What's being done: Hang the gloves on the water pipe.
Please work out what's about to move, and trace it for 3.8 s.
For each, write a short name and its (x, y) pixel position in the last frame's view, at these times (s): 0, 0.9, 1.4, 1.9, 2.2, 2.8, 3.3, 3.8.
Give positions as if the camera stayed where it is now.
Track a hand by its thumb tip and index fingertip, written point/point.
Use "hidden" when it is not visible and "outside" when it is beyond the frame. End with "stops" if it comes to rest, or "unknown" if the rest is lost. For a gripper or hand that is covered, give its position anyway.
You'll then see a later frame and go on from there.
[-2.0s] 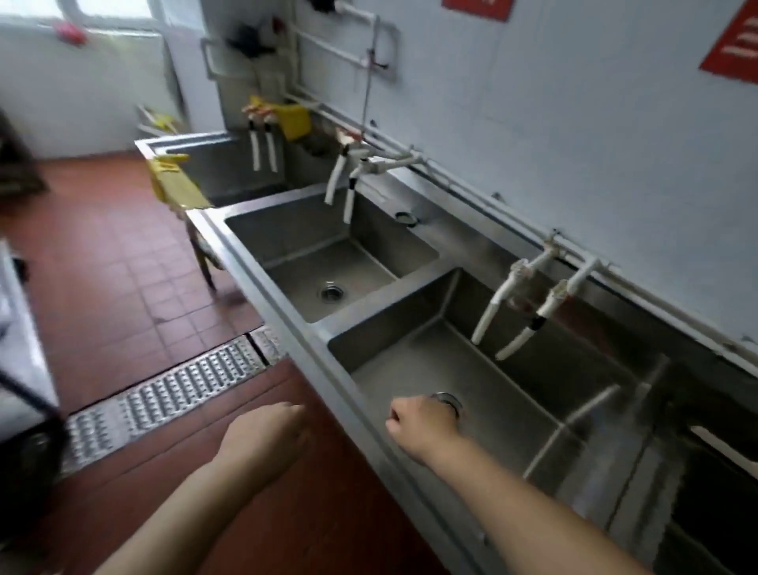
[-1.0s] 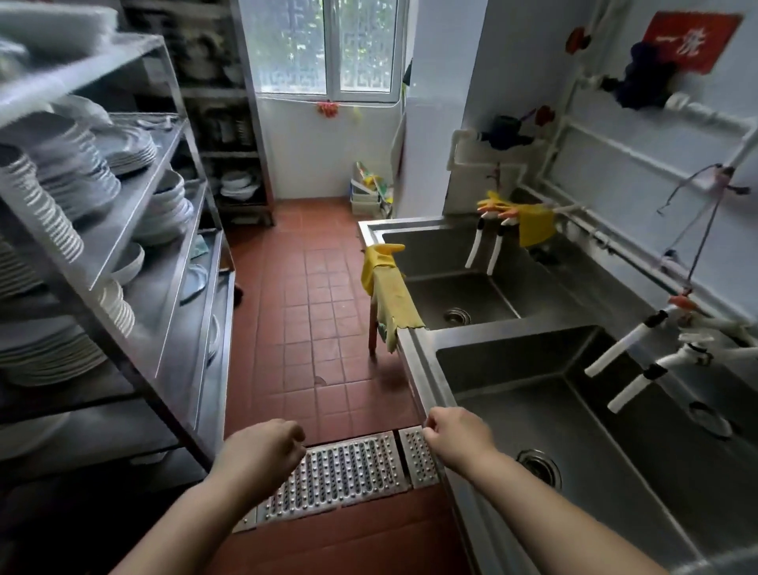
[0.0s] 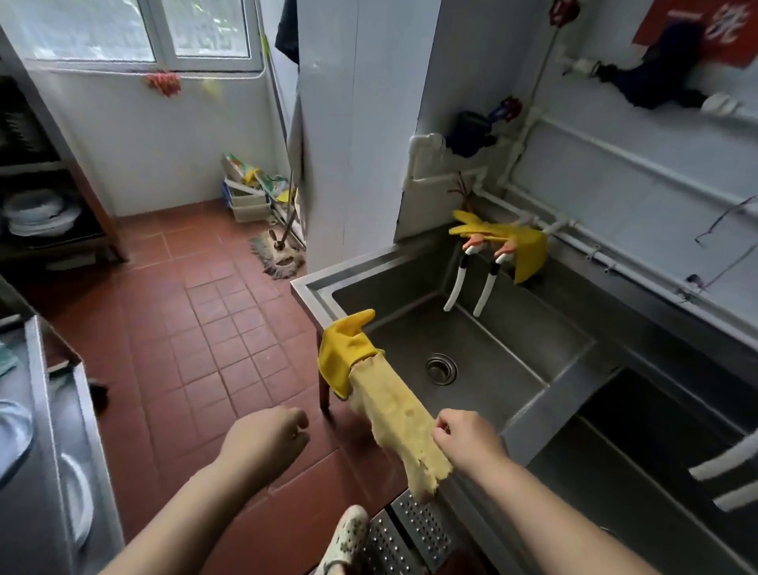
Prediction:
yellow rubber glove: (516, 242) (496, 237) (477, 252) (403, 312) (375, 287) (367, 263) (373, 280) (410, 331)
yellow rubber glove: (345, 350) (345, 350) (352, 350) (334, 298) (342, 283) (337, 264) (363, 237) (451, 270)
left hand: (310, 422)/(312, 413) (349, 291)/(348, 295) (354, 306)/(346, 308) (341, 269)/(336, 263) (358, 246)/(350, 244) (348, 223)/(341, 231) (359, 235)/(345, 234) (408, 265)/(410, 268)
right hand: (437, 427)/(437, 434) (493, 232)/(496, 227) (476, 196)/(479, 201) (405, 269)/(404, 271) (366, 245)/(367, 253) (348, 228)/(352, 231) (385, 256)/(399, 237) (437, 265)/(472, 269)

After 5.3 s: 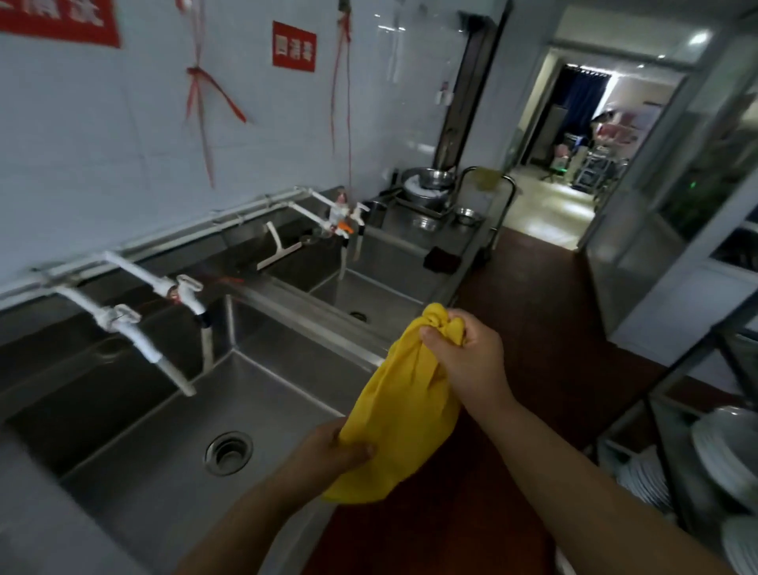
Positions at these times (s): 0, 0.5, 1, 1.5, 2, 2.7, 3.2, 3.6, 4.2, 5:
yellow rubber glove: (400, 409) (452, 321) (452, 259) (406, 204) (367, 169) (350, 186) (352, 190) (359, 183) (371, 178) hidden
yellow rubber glove: (397, 413) (451, 320) (452, 258) (407, 204) (367, 170) (350, 184) (351, 183) (354, 172) (369, 171) hidden
left hand: (376, 443)/(375, 424) (430, 334)/(429, 334) (422, 278)/(425, 275) (369, 213)/(368, 209) (328, 157)/(327, 155) (332, 173)/(338, 170) (339, 178)/(331, 170) (332, 178)/(331, 175) (343, 200)/(339, 200) (431, 546)/(413, 560)
right hand: (422, 332)/(427, 327) (481, 264)/(486, 265) (469, 218)/(472, 226) (423, 180)/(425, 184) (383, 163)/(384, 166) (369, 208)/(368, 204) (364, 199)/(364, 195) (364, 187)/(363, 184) (357, 197)/(354, 197) (362, 430)/(362, 424)

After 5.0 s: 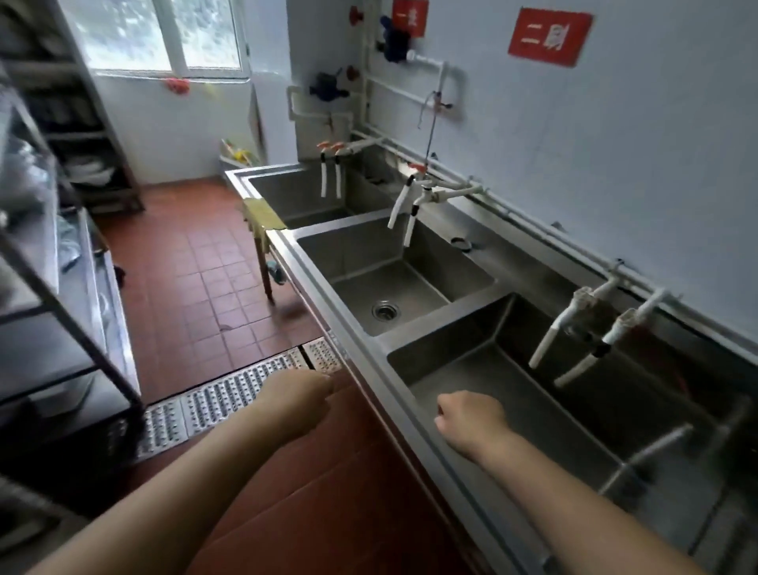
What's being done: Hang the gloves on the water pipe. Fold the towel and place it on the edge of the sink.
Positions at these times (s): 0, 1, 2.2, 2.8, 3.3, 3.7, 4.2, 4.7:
yellow-green towel: (263, 217) (263, 217) (263, 217) (259, 217) (263, 189) (284, 160) (297, 181) (316, 236)
left hand: (324, 395)/(327, 389) (252, 237)/(253, 239) (237, 191)/(237, 196) (244, 188)/(245, 190) (253, 157)/(257, 156) (267, 131)/(271, 130) (284, 143)/(290, 142) (315, 188)/(313, 187)
right hand: (435, 410)/(442, 417) (311, 247)/(315, 252) (276, 216)/(273, 220) (272, 215)/(268, 216) (279, 185)/(279, 180) (292, 154)/(292, 148) (292, 185)/(298, 181) (310, 244)/(311, 240)

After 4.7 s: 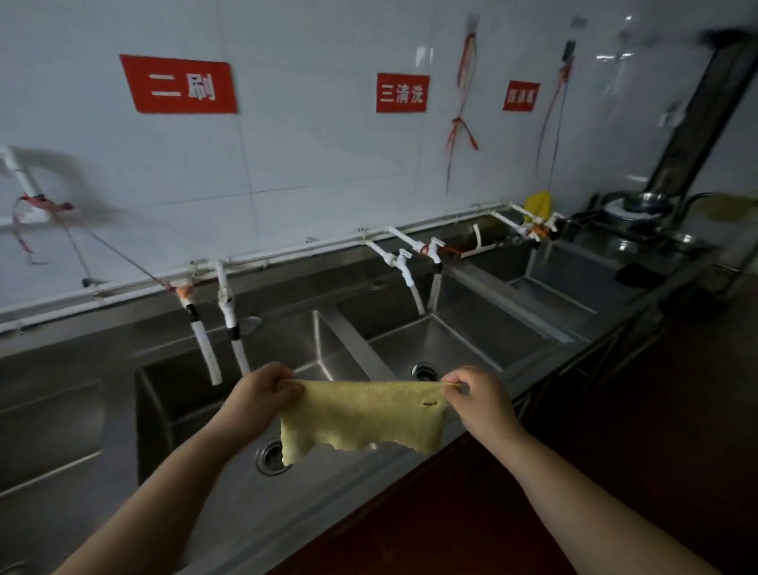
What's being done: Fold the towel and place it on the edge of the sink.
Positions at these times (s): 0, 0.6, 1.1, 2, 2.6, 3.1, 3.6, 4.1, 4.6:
yellow-green towel: (362, 416) (525, 366) (582, 323) (685, 280) (656, 260) (624, 238) (604, 233) (603, 251) (570, 246)
left hand: (296, 389)/(298, 389) (483, 322)/(480, 328) (583, 289)/(584, 291) (683, 259)/(691, 256) (659, 238)/(666, 234) (627, 218)/(631, 214) (603, 215)/(605, 214) (607, 236)/(593, 234) (570, 239)/(567, 231)
right hand: (443, 390)/(438, 389) (604, 345)/(598, 344) (600, 294)/(599, 295) (738, 268)/(732, 258) (690, 248)/(684, 250) (643, 231)/(640, 224) (617, 215)/(617, 216) (608, 230)/(609, 232) (580, 231)/(573, 225)

